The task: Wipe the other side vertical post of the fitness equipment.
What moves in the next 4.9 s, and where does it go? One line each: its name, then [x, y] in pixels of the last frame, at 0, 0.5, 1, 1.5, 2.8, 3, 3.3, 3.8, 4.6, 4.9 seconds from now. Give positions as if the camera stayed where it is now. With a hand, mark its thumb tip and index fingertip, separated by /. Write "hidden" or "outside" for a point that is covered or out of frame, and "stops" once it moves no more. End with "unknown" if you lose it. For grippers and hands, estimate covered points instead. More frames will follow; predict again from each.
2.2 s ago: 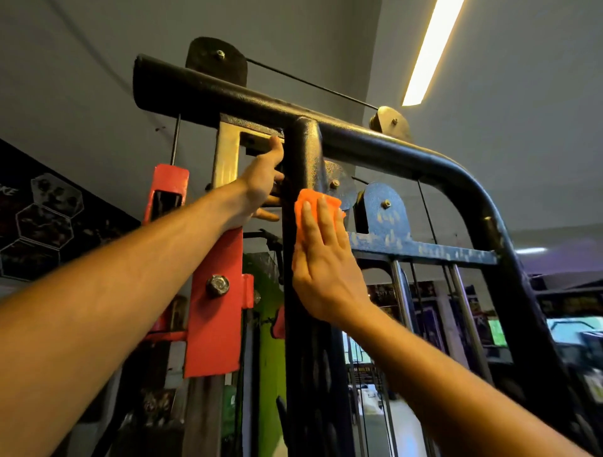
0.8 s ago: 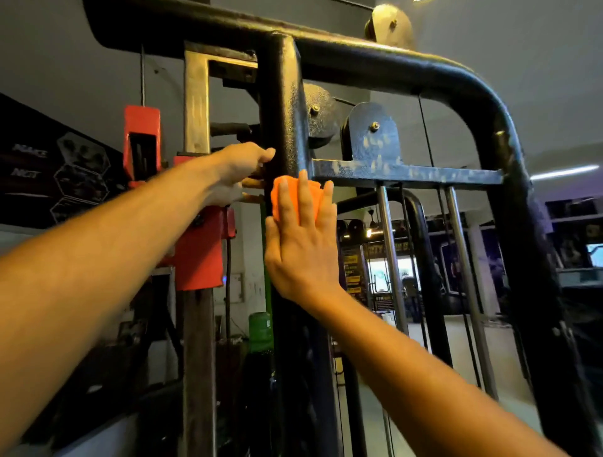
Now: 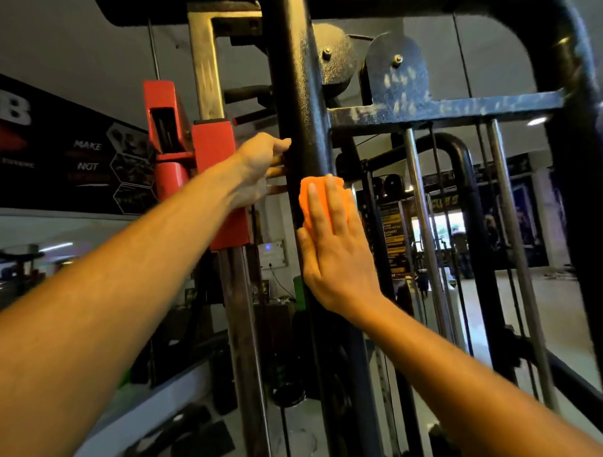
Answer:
orange cleaning cloth: [322, 197] [314, 190] [310, 162] [319, 166] [308, 224] [311, 244] [316, 244] [322, 270] [329, 281] [338, 321]
left hand: [291, 145]/[300, 149] [284, 139]/[298, 148] [281, 133]/[299, 145] [288, 150]/[301, 159] [253, 164]/[298, 175] [255, 167]/[295, 174] [263, 170]/[296, 174] [298, 221]/[305, 210] [306, 245]/[303, 226] [306, 259]/[304, 241]
right hand: [303, 229]/[319, 183] [298, 216]/[310, 173] [299, 174]/[315, 133] [306, 181]/[323, 140] [287, 254]/[290, 214] [293, 281]/[301, 237] [293, 267]/[305, 224] [300, 294]/[314, 251] [308, 301]/[326, 261] [314, 342]/[331, 300]

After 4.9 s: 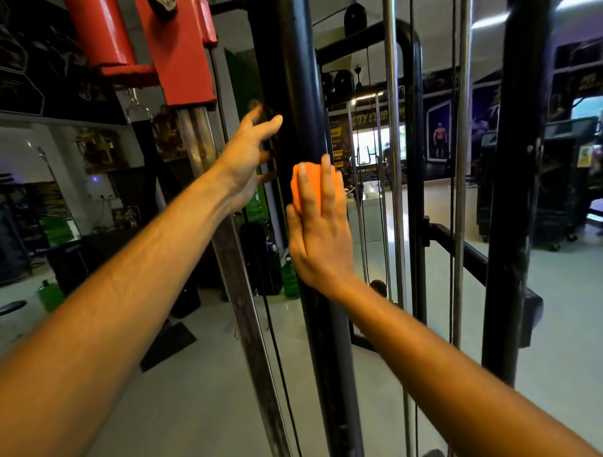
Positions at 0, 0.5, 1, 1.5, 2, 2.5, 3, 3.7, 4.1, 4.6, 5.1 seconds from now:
orange cleaning cloth: [316, 186] [313, 175] [316, 197] [322, 234] [327, 279] [336, 311] [337, 314] [332, 321] [335, 360] [338, 360] [341, 399]
left hand: [283, 122]/[276, 107] [285, 133]/[279, 118] [288, 158]/[274, 138] [292, 193]/[277, 171] [296, 222]/[283, 197] [304, 248]/[289, 224] [307, 266]/[295, 245] [308, 287]/[295, 267] [307, 300]/[296, 280] [312, 328]/[300, 305] [313, 348]/[305, 326]
right hand: [292, 207]/[309, 166] [291, 196]/[308, 157] [294, 222]/[312, 184] [303, 261]/[319, 224] [306, 304]/[322, 268] [317, 331]/[334, 295] [317, 337]/[330, 300] [317, 332]/[333, 301] [331, 358]/[355, 329] [331, 370]/[356, 341] [332, 406]/[355, 377]

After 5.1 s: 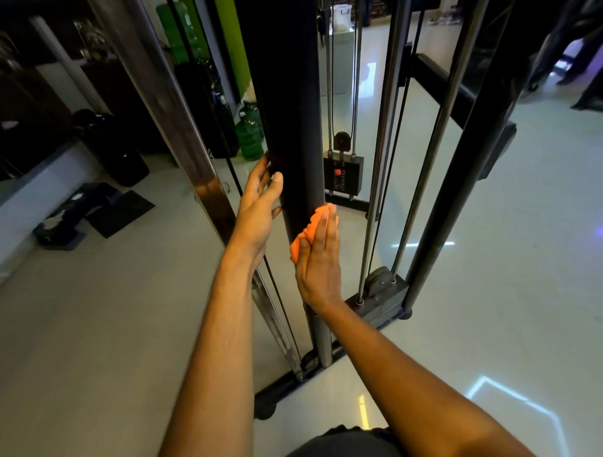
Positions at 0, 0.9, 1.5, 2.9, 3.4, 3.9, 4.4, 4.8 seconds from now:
orange cleaning cloth: [312, 229] [313, 205] [319, 220] [325, 263] [328, 279] [328, 295] [326, 288] [327, 306]
left hand: [281, 176]/[269, 154] [286, 200]/[279, 187] [292, 211]/[285, 198] [285, 252]/[293, 239] [277, 256]/[301, 246] [292, 268]/[296, 253] [299, 270]/[303, 263] [305, 281]/[309, 276]
right hand: [302, 236]/[328, 207] [300, 218]/[326, 187] [304, 236]/[327, 204] [310, 285]/[324, 262] [315, 295]/[323, 274] [315, 306]/[325, 288] [314, 300]/[326, 280] [315, 318]/[325, 299]

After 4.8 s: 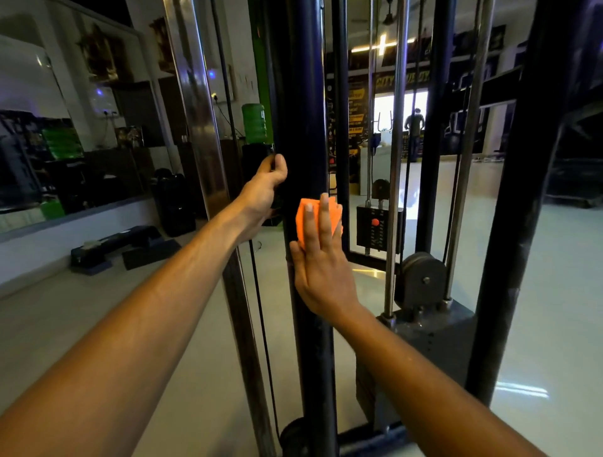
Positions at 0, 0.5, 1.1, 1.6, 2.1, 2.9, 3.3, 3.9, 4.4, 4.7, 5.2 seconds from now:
orange cleaning cloth: [318, 220] [322, 251] [322, 275] [327, 312] [327, 325] [327, 316] [323, 330] [328, 346] [330, 346] [326, 343] [325, 360]
left hand: [285, 160]/[295, 161] [289, 208]/[294, 207] [291, 253]/[293, 238] [290, 269]/[303, 264] [287, 284]/[295, 270] [295, 295]/[299, 281] [294, 303]/[305, 299] [296, 311]/[305, 303] [297, 315]/[304, 302] [288, 318]/[307, 314] [293, 324]/[308, 314]
right hand: [294, 242]/[315, 203] [298, 270]/[319, 235] [298, 294]/[325, 264] [305, 326]/[328, 300] [305, 338]/[328, 310] [306, 330]/[327, 304] [304, 344]/[323, 318] [305, 361]/[331, 334] [308, 363]/[336, 340] [307, 357]/[334, 340] [308, 381]/[328, 354]

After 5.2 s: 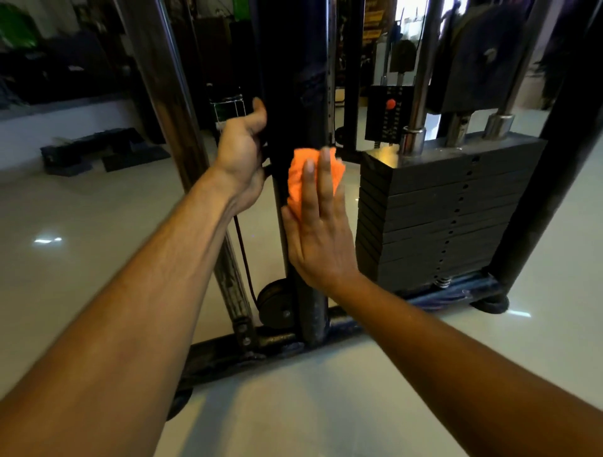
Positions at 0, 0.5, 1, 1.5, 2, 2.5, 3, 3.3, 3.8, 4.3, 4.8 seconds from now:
orange cleaning cloth: [314, 176] [316, 220] [313, 241] [317, 260] [315, 260] [319, 267] [320, 282] [319, 308] [322, 318] [321, 311] [327, 315]
left hand: [263, 109]/[289, 107] [273, 166]/[290, 161] [277, 213]/[293, 203] [280, 218]/[297, 212] [276, 226]/[299, 226] [281, 241]/[298, 238] [292, 271]/[290, 253] [292, 288]/[283, 260] [285, 305]/[279, 275] [287, 310]/[279, 282] [293, 314]/[278, 289]
right hand: [288, 208]/[319, 164] [290, 246]/[317, 204] [290, 265]/[312, 228] [296, 281]/[319, 246] [293, 277]/[321, 243] [304, 279]/[334, 248] [302, 294]/[330, 269] [301, 324]/[324, 297] [307, 331]/[334, 302] [308, 320]/[335, 295] [313, 326]/[342, 300]

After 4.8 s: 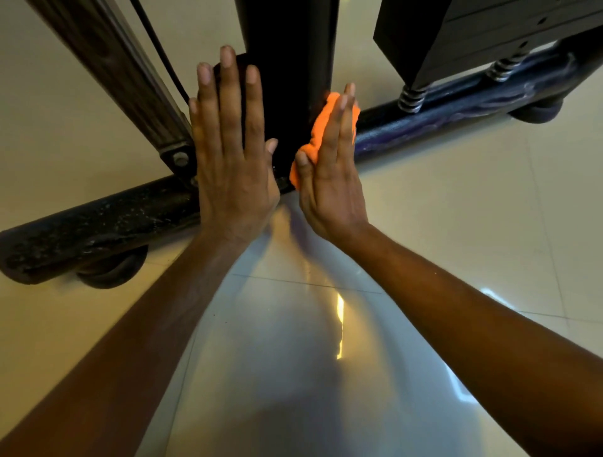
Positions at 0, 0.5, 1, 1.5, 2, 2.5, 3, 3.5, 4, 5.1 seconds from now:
orange cleaning cloth: [327, 130] [330, 128] [337, 146] [303, 198] [258, 188] [248, 181] [244, 179] [254, 182] [248, 181] [156, 224]
left hand: [268, 129]/[232, 76] [274, 156]/[254, 110] [277, 166]/[258, 117] [236, 226]/[214, 184] [197, 227]/[177, 194] [180, 207]/[162, 170] [186, 200]/[171, 169] [190, 203]/[173, 170] [193, 203]/[173, 170] [118, 259]/[99, 219]
right hand: [303, 150]/[352, 101] [304, 152]/[346, 107] [320, 159]/[343, 112] [296, 217]/[300, 166] [250, 219]/[249, 172] [241, 210]/[237, 166] [240, 203]/[235, 161] [249, 207]/[245, 166] [237, 207]/[236, 164] [159, 246]/[135, 197]

